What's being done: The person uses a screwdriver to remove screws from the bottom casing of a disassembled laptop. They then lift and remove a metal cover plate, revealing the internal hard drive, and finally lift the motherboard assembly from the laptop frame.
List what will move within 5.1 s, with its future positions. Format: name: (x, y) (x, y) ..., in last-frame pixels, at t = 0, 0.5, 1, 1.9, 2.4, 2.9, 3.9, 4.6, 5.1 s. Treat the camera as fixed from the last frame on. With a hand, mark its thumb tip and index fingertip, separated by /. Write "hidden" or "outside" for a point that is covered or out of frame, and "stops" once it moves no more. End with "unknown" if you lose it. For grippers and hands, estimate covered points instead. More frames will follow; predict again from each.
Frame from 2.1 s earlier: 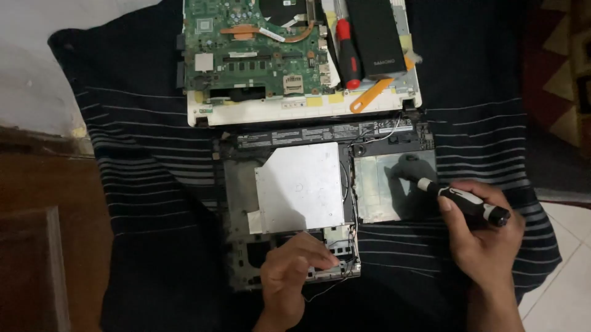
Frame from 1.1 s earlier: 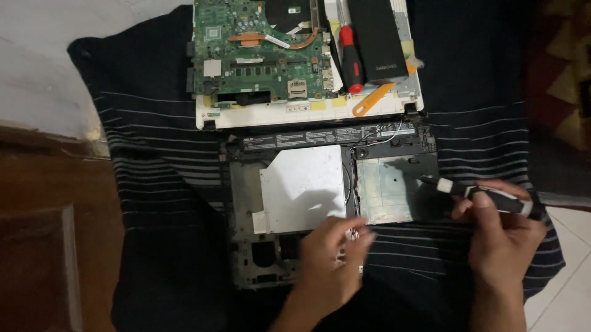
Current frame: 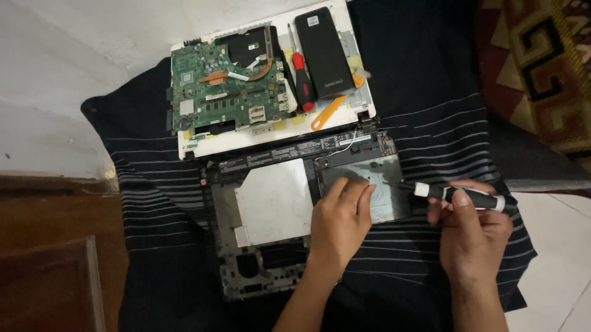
black and white screwdriver: (454, 196) (447, 201) (452, 214) (376, 286) (370, 287) (395, 294) (407, 282) (425, 275) (395, 276)
left hand: (371, 189)/(369, 187) (378, 196)/(377, 186) (381, 209)/(378, 202) (316, 272)/(315, 277) (314, 265)/(323, 262) (320, 278)/(324, 273) (316, 285)/(318, 275) (282, 281)/(297, 274) (289, 284)/(298, 283)
right hand: (459, 192)/(452, 185) (447, 198)/(443, 190) (456, 216)/(449, 204) (366, 298)/(364, 271) (363, 299)/(359, 272) (401, 315)/(386, 284) (425, 295)/(426, 260) (449, 298)/(432, 253) unknown

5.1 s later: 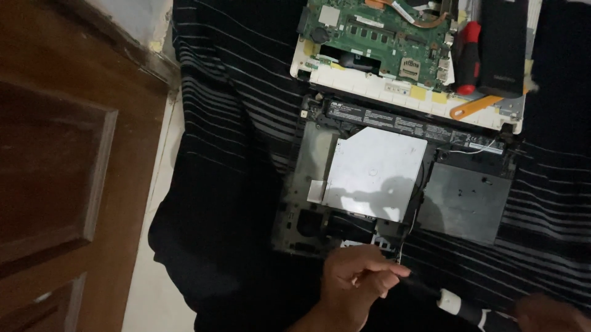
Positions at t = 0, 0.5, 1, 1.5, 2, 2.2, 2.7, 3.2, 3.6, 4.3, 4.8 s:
black and white screwdriver: (466, 296) (452, 289) (424, 254) (363, 222) (352, 222) (349, 223) (345, 224) (346, 226) (364, 222) (343, 228) (345, 227)
left hand: (394, 271)/(405, 273) (370, 267)/(376, 258) (329, 211)/(328, 151) (320, 213)/(346, 146) (316, 206)/(345, 147) (318, 207)/(344, 148) (325, 206)/(333, 149) (322, 209)/(327, 161) (320, 207)/(328, 166) (320, 207)/(325, 164) (318, 205)/(324, 171)

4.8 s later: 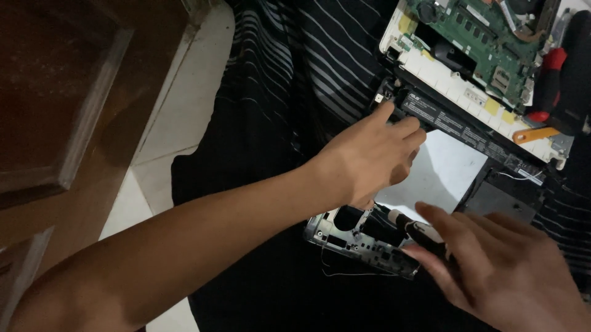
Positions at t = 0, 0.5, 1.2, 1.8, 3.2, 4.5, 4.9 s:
black and white screwdriver: (421, 235) (418, 233) (413, 234) (409, 231) (401, 228) (417, 230) (417, 226)
left hand: (369, 201)/(382, 166) (369, 203)/(379, 167) (368, 205)/(383, 163) (365, 207)/(380, 173) (371, 187)/(382, 170) (376, 167)/(390, 161) (378, 158)/(383, 160)
right hand: (412, 265)/(418, 207) (410, 264)/(416, 209) (417, 263)/(413, 220) (418, 261)/(413, 217) (415, 261)/(405, 228) (413, 258)/(419, 217) (416, 254)/(416, 204)

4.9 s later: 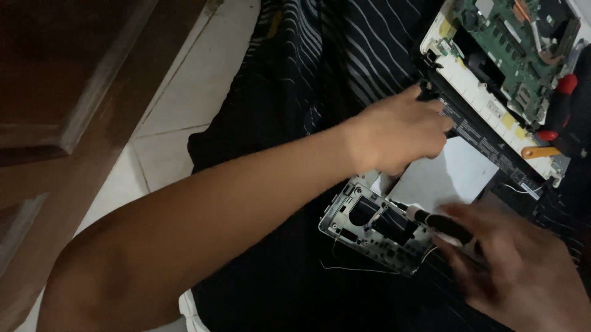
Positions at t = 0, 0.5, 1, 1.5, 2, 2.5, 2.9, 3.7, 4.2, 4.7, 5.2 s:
black and white screwdriver: (442, 227) (444, 227) (435, 231) (430, 224) (437, 218) (426, 212) (439, 216) (445, 228) (442, 223) (444, 222) hidden
left hand: (401, 158)/(406, 161) (400, 164)/(429, 148) (398, 157)/(436, 142) (401, 155)/(433, 141) (397, 156)/(436, 141) (398, 157)/(435, 142) (402, 161)/(436, 143) (408, 181)/(437, 141) (404, 180)/(435, 142) (405, 179)/(435, 143) (425, 187)/(437, 144)
right hand: (437, 253)/(447, 206) (429, 254)/(447, 212) (425, 255)/(436, 226) (420, 249)/(427, 233) (436, 246)/(436, 224) (428, 246)/(433, 218) (431, 245)/(439, 216) (437, 247)/(450, 227) (447, 246)/(447, 232) (443, 243)/(448, 239) (451, 239)/(455, 243)

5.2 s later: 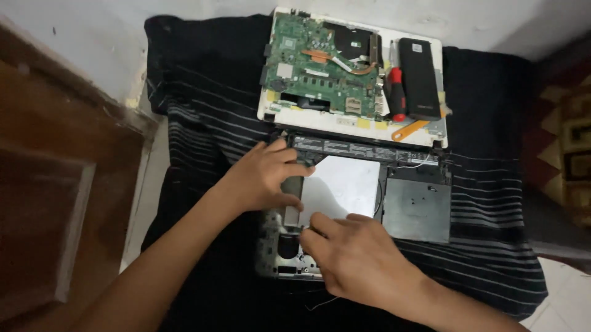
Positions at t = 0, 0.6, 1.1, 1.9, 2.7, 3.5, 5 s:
black and white screwdriver: hidden hidden hidden (421, 241) (478, 236) (475, 265) (440, 278)
left hand: (306, 210)/(310, 171) (303, 210)/(308, 172) (305, 213)/(309, 171) (298, 213)/(311, 174) (306, 209)/(302, 175) (371, 247)/(367, 221) (391, 272)/(389, 271)
right hand: (321, 245)/(316, 248) (325, 268)/(308, 255) (329, 253)/(313, 253) (415, 250)/(430, 239) (473, 239)/(491, 241) (474, 271)/(494, 264) (438, 288)/(459, 281)

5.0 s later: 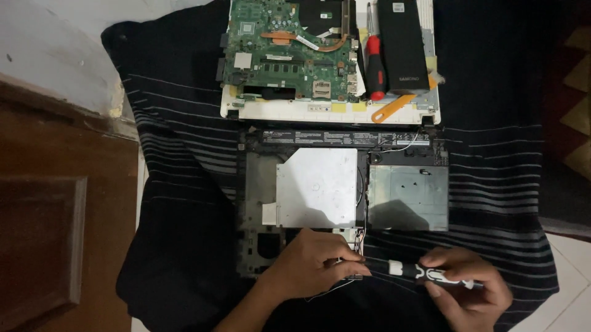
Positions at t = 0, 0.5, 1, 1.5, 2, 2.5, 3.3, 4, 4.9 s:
black and white screwdriver: (428, 274) (429, 279) (427, 278) (425, 279) (414, 272) (422, 265) (403, 243) (392, 242) (380, 246)
left hand: (366, 271)/(366, 268) (369, 278)/(355, 269) (371, 277)/(351, 270) (369, 273)/(348, 269) (362, 265)/(341, 267) (366, 263)/(351, 253) (340, 240)/(365, 176) (340, 241)/(365, 177) (340, 239)/(360, 174)
right hand: (426, 284)/(448, 277) (429, 288)/(451, 281) (428, 289)/(447, 281) (424, 289)/(446, 283) (415, 280)/(428, 265) (419, 276)/(440, 260) (400, 262)/(400, 237) (389, 265)/(390, 243) (375, 262)/(376, 241)

